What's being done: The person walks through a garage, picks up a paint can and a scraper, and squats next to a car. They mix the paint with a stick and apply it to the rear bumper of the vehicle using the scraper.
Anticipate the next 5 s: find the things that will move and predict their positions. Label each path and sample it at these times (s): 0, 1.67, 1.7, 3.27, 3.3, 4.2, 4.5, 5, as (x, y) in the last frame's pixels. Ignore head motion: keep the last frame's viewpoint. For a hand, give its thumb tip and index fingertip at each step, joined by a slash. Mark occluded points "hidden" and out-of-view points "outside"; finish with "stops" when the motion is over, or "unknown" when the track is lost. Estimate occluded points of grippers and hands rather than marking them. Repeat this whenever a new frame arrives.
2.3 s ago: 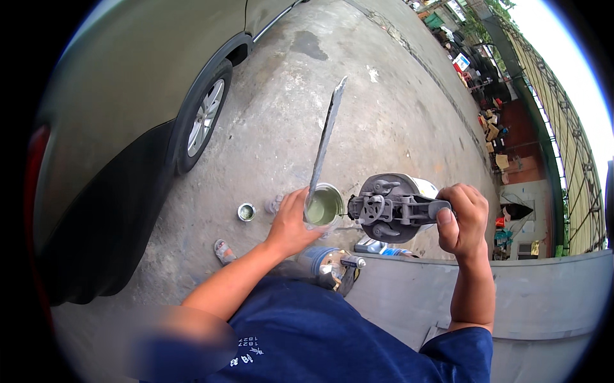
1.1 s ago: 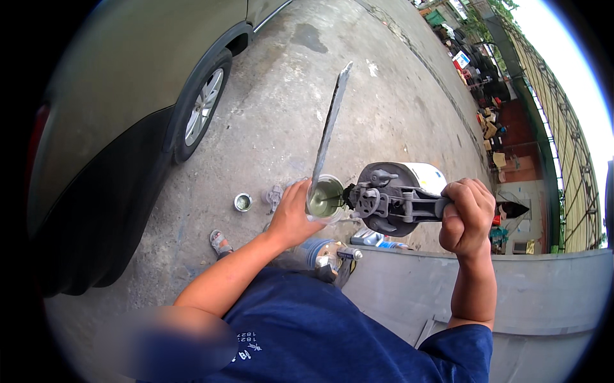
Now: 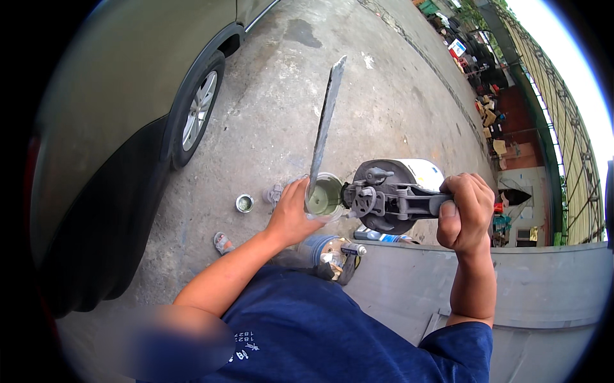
clear plastic cup of green paint: (322, 196) (327, 158) (327, 157) (340, 154) (339, 155) (317, 144) stops
long flat metal stirring stick: (325, 123) (293, 122) (293, 119) (364, 82) (364, 84) (413, 99) (422, 99) (414, 122)
paint can with gray pouring lid: (391, 195) (373, 162) (371, 161) (328, 184) stops
left hand: (323, 218)/(308, 180) (333, 170)/(327, 151) (333, 170)/(326, 150) (343, 169)/(336, 142) (343, 170)/(336, 143) (326, 161)/(312, 130) (328, 163)/(311, 129) (329, 161)/(317, 128)
right hand: (442, 205)/(448, 191) (399, 166)/(388, 169) (396, 167)/(385, 169) (371, 97)/(371, 84) (368, 96)/(367, 84) (409, 98)/(412, 99) (417, 100)/(418, 95) (410, 125)/(410, 120)

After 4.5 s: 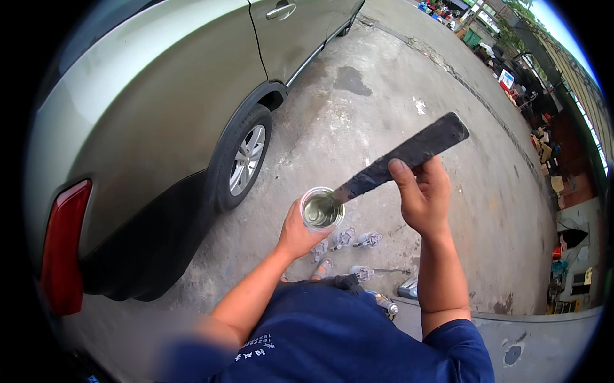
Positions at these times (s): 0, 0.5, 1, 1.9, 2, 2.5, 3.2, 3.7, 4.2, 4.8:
clear plastic cup of green paint: (321, 210) (319, 208) (323, 207) (325, 212) (324, 216) (327, 214) (323, 215) (328, 209) (312, 195) (295, 194)
long flat metal stirring stick: (399, 161) (385, 192) (373, 178) (380, 191) (403, 191) (379, 190) (400, 190) (390, 167) (390, 164) (366, 161)
left hand: (331, 227)/(314, 195) (328, 226)/(318, 194) (330, 227)/(320, 193) (329, 233)/(326, 196) (326, 237)/(324, 199) (329, 236)/(330, 198) (321, 241)/(324, 198) (332, 231)/(328, 191) (324, 210)/(304, 179) (309, 207)/(282, 180)
right hand: (392, 164)/(395, 158) (380, 196)/(380, 190) (360, 190)/(362, 182) (372, 199)/(377, 189) (400, 193)/(403, 184) (363, 203)/(367, 198) (399, 196)/(401, 190) (383, 175)/(385, 174) (406, 153)/(404, 153) (422, 135)/(417, 136)

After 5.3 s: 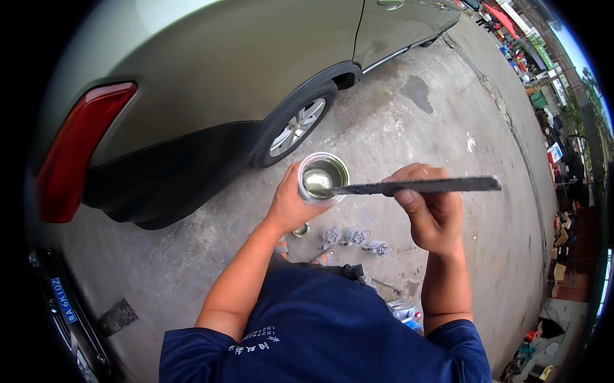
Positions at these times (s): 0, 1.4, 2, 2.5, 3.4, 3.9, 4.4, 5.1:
clear plastic cup of green paint: (323, 179) (314, 186) (334, 163) (266, 136) (261, 149) (263, 132) (263, 141) (256, 142)
long flat metal stirring stick: (411, 187) (404, 154) (417, 110) (307, 32) (305, 46) (282, 12) (307, 36) (296, 64)
left hand: (332, 201)/(317, 162) (316, 209)/(319, 167) (349, 185)/(329, 146) (286, 154)/(251, 119) (273, 178)/(263, 130) (279, 153)/(252, 115) (276, 164)/(257, 124) (274, 162)/(251, 127)
right hand: (396, 194)/(402, 185) (396, 159)/(397, 151) (414, 109)/(410, 104) (308, 31)/(305, 26) (292, 63)/(278, 51) (278, 30)/(276, 25) (308, 37)/(312, 36) (288, 77)/(286, 68)

